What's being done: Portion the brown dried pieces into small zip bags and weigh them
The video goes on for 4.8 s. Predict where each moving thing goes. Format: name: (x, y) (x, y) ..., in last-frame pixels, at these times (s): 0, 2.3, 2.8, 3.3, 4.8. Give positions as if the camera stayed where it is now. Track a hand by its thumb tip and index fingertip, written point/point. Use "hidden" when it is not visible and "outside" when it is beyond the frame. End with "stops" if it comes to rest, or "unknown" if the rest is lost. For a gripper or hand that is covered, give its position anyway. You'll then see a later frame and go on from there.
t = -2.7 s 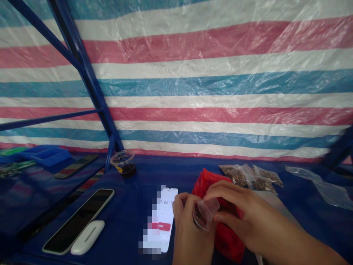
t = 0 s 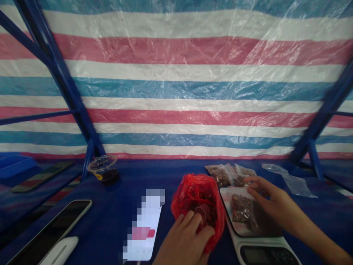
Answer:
small zip bag of brown pieces: (243, 211) (243, 211) (243, 211) (243, 211) (199, 199)
left hand: (200, 247)/(211, 237) (206, 222)/(211, 206) (210, 226)/(213, 209) (200, 224)/(214, 209) (206, 236)/(212, 213)

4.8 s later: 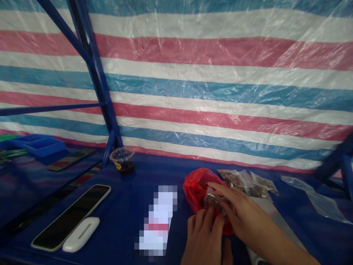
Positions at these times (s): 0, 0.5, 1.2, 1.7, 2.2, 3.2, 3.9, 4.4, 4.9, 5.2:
small zip bag of brown pieces: (214, 202) (216, 199) (250, 203) (265, 221) (265, 221) (225, 231) (201, 217) (194, 211) (201, 215) (203, 216)
small clear plastic scoop cup: (217, 193) (217, 193) (217, 193) (217, 193) (217, 193) (217, 193) (214, 193) (213, 193) (210, 194) (218, 199)
left hand: (220, 241)/(226, 218) (219, 239)/(227, 222) (216, 229)/(230, 219) (213, 230)/(226, 220) (199, 224)/(213, 215) unknown
right hand: (222, 198)/(206, 185) (218, 197)/(210, 182) (255, 193)/(253, 194) (277, 196)/(271, 190) (265, 195)/(255, 192) (227, 209)/(224, 225) (216, 194)/(203, 195) (208, 195)/(207, 198) (213, 188)/(211, 194) (222, 192)/(217, 194)

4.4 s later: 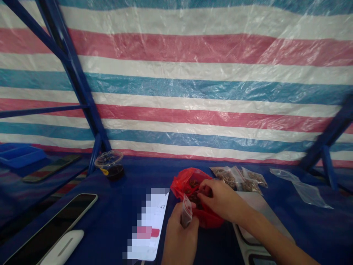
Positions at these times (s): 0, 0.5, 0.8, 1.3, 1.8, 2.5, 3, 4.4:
small zip bag of brown pieces: (186, 212) (193, 215) (195, 216) (195, 217) (190, 213) (193, 212) (194, 213) (244, 209)
small clear plastic scoop cup: (205, 191) (202, 194) (208, 198) (199, 203) (203, 194) (201, 197) (201, 193) (205, 187)
left hand: (194, 217)/(195, 207) (200, 216)/(200, 208) (206, 212)/(203, 205) (209, 211)/(205, 205) (192, 220)/(195, 212) (201, 205)/(199, 207) (201, 205)/(200, 207) (190, 200)/(196, 192)
right hand: (200, 194)/(199, 197) (204, 187)/(203, 193) (210, 191)/(207, 193) (203, 211)/(194, 210) (201, 195)/(199, 195) (205, 194)/(203, 196) (204, 197)/(200, 194) (253, 190)/(250, 187)

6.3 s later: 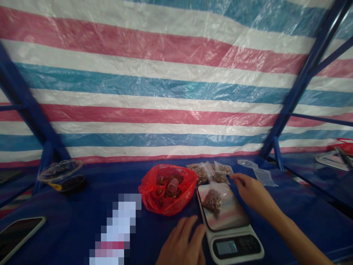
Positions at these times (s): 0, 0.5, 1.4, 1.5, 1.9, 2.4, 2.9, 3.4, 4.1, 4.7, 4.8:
small zip bag of brown pieces: (213, 201) (213, 201) (195, 206) (185, 213) (178, 225) (181, 230) (170, 218) (169, 220) (166, 218) (215, 202) (215, 202)
small clear plastic scoop cup: (173, 186) (173, 186) (173, 186) (173, 186) (172, 188) (177, 192) (175, 195) (173, 204) (171, 188) stops
left hand: (191, 239)/(205, 228) (188, 223)/(198, 207) (204, 219)/(189, 189) (197, 207)/(190, 191) (178, 232)/(178, 211) (177, 241)/(182, 216) (174, 222)/(176, 210) (178, 217)/(178, 209) (177, 220)/(175, 213) (182, 221)/(180, 199) (183, 221)/(183, 202)
right hand: (237, 178)/(229, 177) (237, 182)/(222, 176) (202, 190)/(204, 200) (189, 195)/(191, 210) (175, 185)/(171, 186) (170, 194)/(170, 195) (174, 190)/(177, 190) (171, 213)/(168, 212) (171, 226)/(172, 230) (224, 186)/(223, 189) (227, 187)/(224, 184)

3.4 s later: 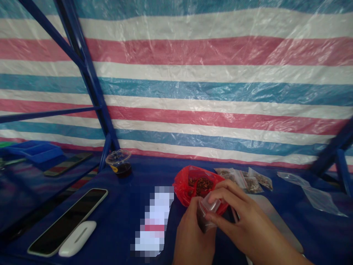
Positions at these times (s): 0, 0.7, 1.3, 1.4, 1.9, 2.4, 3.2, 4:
small zip bag of brown pieces: (205, 218) (203, 215) (255, 213) (255, 213) (255, 213) (255, 213) (246, 213) (217, 218)
small clear plastic scoop cup: (211, 204) (205, 187) stops
left hand: (213, 218)/(213, 210) (213, 221)/(210, 213) (217, 223)/(212, 201) (218, 224)/(215, 204) (221, 227)/(225, 218) (225, 224)/(227, 221) (226, 218)/(217, 197) (213, 200)/(218, 201)
right hand: (210, 212)/(208, 210) (210, 224)/(211, 228) (267, 198)/(264, 201) (270, 200)/(263, 196) (281, 186)/(272, 186) (289, 187)/(278, 186) (252, 199)/(251, 207) (223, 196)/(227, 197)

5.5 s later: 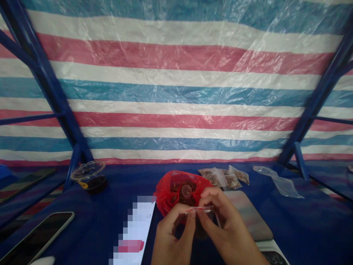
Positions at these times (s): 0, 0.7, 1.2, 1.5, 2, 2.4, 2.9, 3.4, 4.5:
small zip bag of brown pieces: (200, 222) (236, 179) (244, 181) stops
small clear plastic scoop cup: (186, 192) (186, 192) (186, 192) (186, 192) (186, 192) (186, 192) (188, 188) (201, 190) hidden
empty clear zip bag: (287, 187) (287, 187) (281, 183) (220, 187) (187, 221) (186, 223) (176, 226) (166, 222) (179, 233)
left hand: (196, 209)/(201, 212) (178, 208)/(188, 205) (185, 209)/(194, 213) (200, 211)/(200, 200) (185, 202)/(191, 197) (198, 217)/(194, 221) (186, 213)/(186, 214) (178, 198)/(183, 200) (193, 210)/(197, 215)
right hand: (196, 206)/(200, 199) (245, 175)/(242, 171) (285, 185)/(281, 178) (229, 195)/(225, 187) (199, 222)/(200, 217) (209, 203)/(203, 199) (193, 192)/(185, 190) (204, 192)/(193, 190) (210, 197)/(198, 193)

